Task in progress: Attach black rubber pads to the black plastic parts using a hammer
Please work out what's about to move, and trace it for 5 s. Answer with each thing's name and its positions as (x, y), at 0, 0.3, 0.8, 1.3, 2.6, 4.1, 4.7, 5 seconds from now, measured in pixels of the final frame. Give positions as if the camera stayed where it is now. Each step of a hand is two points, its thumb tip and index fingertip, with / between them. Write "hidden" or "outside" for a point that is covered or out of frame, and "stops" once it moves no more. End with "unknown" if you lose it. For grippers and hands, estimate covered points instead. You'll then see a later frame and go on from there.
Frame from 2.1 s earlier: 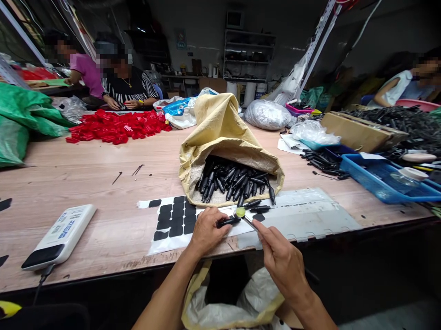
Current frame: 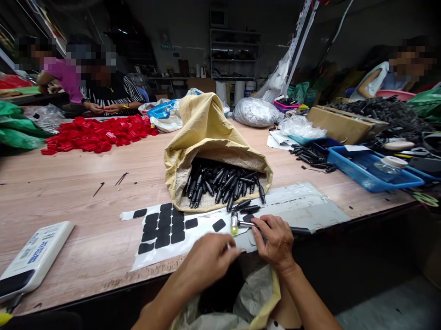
small hammer with yellow tip: (256, 225) (255, 225) (256, 225) (244, 227) (259, 230) (259, 224) (258, 225) (238, 235)
black tapered plastic part: hidden (228, 190) (216, 214) (218, 225) (217, 225) hidden hidden hidden
black tapered plastic part: hidden hidden hidden hidden hidden (229, 203) (222, 230) (215, 230)
left hand: (237, 247)/(236, 252) (240, 195)/(232, 194) (216, 218)/(214, 216) (216, 231)/(214, 226) (212, 231)/(211, 225) (230, 208)/(227, 208) (215, 237)/(216, 231) (215, 235)/(216, 231)
right hand: (256, 227)/(253, 220) (257, 228)/(253, 219) (256, 226)/(253, 221) (252, 231)/(247, 223) (261, 229)/(257, 224) (259, 225)/(255, 220) (259, 227)/(253, 222) (246, 237)/(237, 228)

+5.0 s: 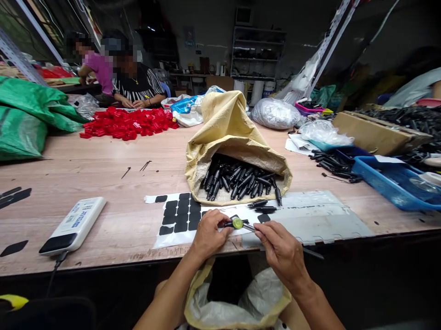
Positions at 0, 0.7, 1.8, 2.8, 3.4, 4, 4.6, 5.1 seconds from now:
small hammer with yellow tip: (255, 231) (257, 230) (270, 224) (269, 224) (270, 226) (253, 227) (266, 227) (265, 224)
black tapered plastic part: (258, 204) (258, 204) (258, 204) (253, 198) (233, 220) (227, 221) (230, 213) (234, 220)
left hand: (229, 228)/(231, 224) (230, 229)/(230, 225) (239, 280)/(234, 290) (247, 203)/(249, 201) (231, 224)/(231, 219) (230, 224)/(231, 221) (227, 214)/(227, 224) (232, 222)/(229, 234)
right hand: (262, 234)/(254, 224) (263, 231)/(257, 224) (269, 224)/(266, 219) (269, 225)/(266, 221) (271, 227)/(265, 221) (259, 228)/(250, 220) (268, 227)/(263, 220) (266, 222)/(262, 218)

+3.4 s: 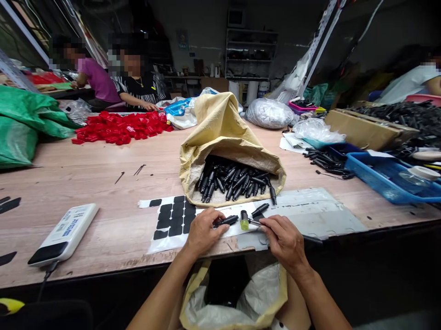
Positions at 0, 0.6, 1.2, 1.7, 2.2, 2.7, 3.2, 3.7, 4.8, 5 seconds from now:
small hammer with yellow tip: (265, 225) (246, 227) (260, 227) (260, 223) (260, 223) (267, 225) (260, 225) (250, 224) (266, 219) (266, 220)
black tapered plastic part: (260, 210) (260, 210) (260, 210) (260, 210) (260, 210) (262, 208) (222, 218) (223, 221) (225, 219) (230, 226)
left hand: (226, 225)/(226, 220) (225, 226)/(226, 222) (222, 215)/(222, 225) (225, 223)/(224, 235) (237, 299)/(237, 298) (260, 210)/(260, 207) (225, 220)/(225, 215) (227, 223)/(228, 219) (226, 221)/(227, 217) (232, 231)/(233, 227)
right hand: (265, 226)/(259, 221) (253, 228)/(244, 220) (262, 226)/(257, 219) (260, 222)/(256, 217) (260, 222)/(256, 218) (261, 224)/(258, 224) (261, 225)/(257, 221) (254, 225)/(247, 218) (266, 217)/(263, 214) (265, 218)/(262, 214)

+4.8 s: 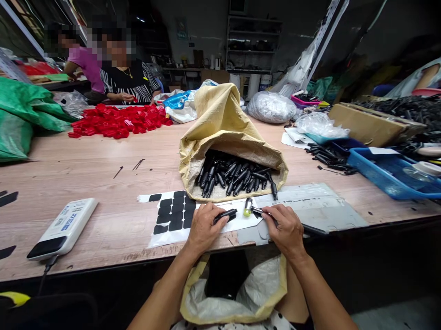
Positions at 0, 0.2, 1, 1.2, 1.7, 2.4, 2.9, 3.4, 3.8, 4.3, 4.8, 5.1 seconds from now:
small hammer with yellow tip: (267, 214) (266, 215) (267, 215) (267, 214) (267, 215) (251, 221) (252, 221) (268, 215) stops
black tapered plastic part: hidden hidden hidden (204, 182) (229, 216) (226, 215) (226, 216) (225, 208) (228, 212) hidden hidden hidden
left hand: (226, 216)/(227, 212) (232, 227)/(233, 223) (228, 213)/(226, 213) (214, 189)/(208, 186) (229, 217)/(230, 213) (229, 219)/(230, 216) (229, 219)/(230, 214) (222, 206)/(226, 217) (226, 210)/(226, 224) (236, 284)/(232, 284) (207, 180)/(201, 182) (203, 180)/(200, 182)
right hand: (266, 213)/(263, 210) (266, 214)/(263, 210) (265, 214)/(263, 210) (265, 214)/(263, 210) (265, 213)/(263, 208) (253, 222)/(246, 214) (258, 220)/(250, 213) (268, 214)/(265, 210) stops

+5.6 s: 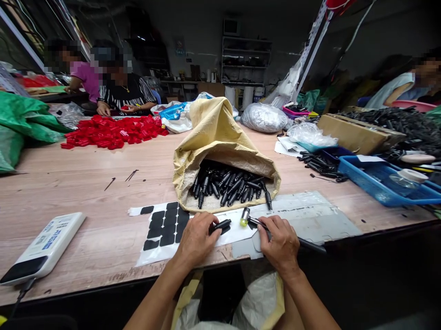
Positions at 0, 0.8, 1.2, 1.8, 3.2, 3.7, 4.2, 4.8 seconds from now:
small hammer with yellow tip: (263, 225) (243, 231) (249, 228) (261, 226) (264, 224) (268, 228) (264, 225) (245, 231)
black tapered plastic part: (268, 199) (268, 199) (268, 199) (268, 199) (268, 199) (269, 197) (222, 225) (221, 227)
left hand: (219, 229)/(220, 225) (222, 232)/(223, 226) (222, 232)/(223, 227) (221, 233)/(222, 230) (274, 249)/(268, 254) (267, 201)/(264, 199) (222, 229)/(220, 225) (225, 230)/(225, 225)
right hand: (262, 225)/(260, 220) (247, 232)/(238, 221) (249, 231)/(239, 219) (259, 223)/(254, 221) (260, 224)/(256, 221) (260, 226)/(257, 221) (261, 223)/(258, 220) (247, 235)/(238, 224)

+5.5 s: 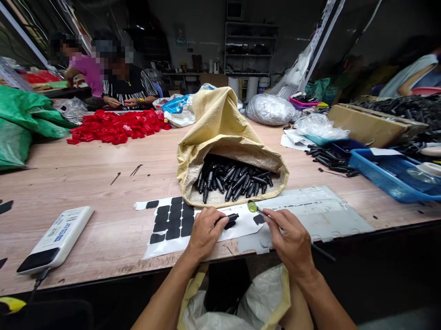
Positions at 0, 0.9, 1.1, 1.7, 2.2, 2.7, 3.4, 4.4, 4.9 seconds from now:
small hammer with yellow tip: (269, 218) (272, 216) (273, 217) (274, 216) (274, 216) (253, 226) (253, 228) (284, 219) (284, 219)
black tapered plastic part: (205, 194) (205, 194) (205, 194) (201, 191) (228, 221) (225, 224) (226, 223) stops
left hand: (227, 218)/(227, 223) (238, 247)/(235, 255) (244, 289)/(241, 280) (203, 195)/(198, 201) (229, 224)/(228, 220) (229, 227)/(230, 223) (228, 226)/(232, 221) (225, 222)/(230, 219) (223, 223)/(229, 221)
right hand: (269, 219)/(262, 210) (271, 215)/(269, 211) (271, 215)/(269, 211) (272, 215)/(269, 212) (271, 215)/(269, 211) (257, 228)/(247, 216) (259, 230)/(247, 218) (236, 227)/(236, 222) (236, 224)/(234, 227)

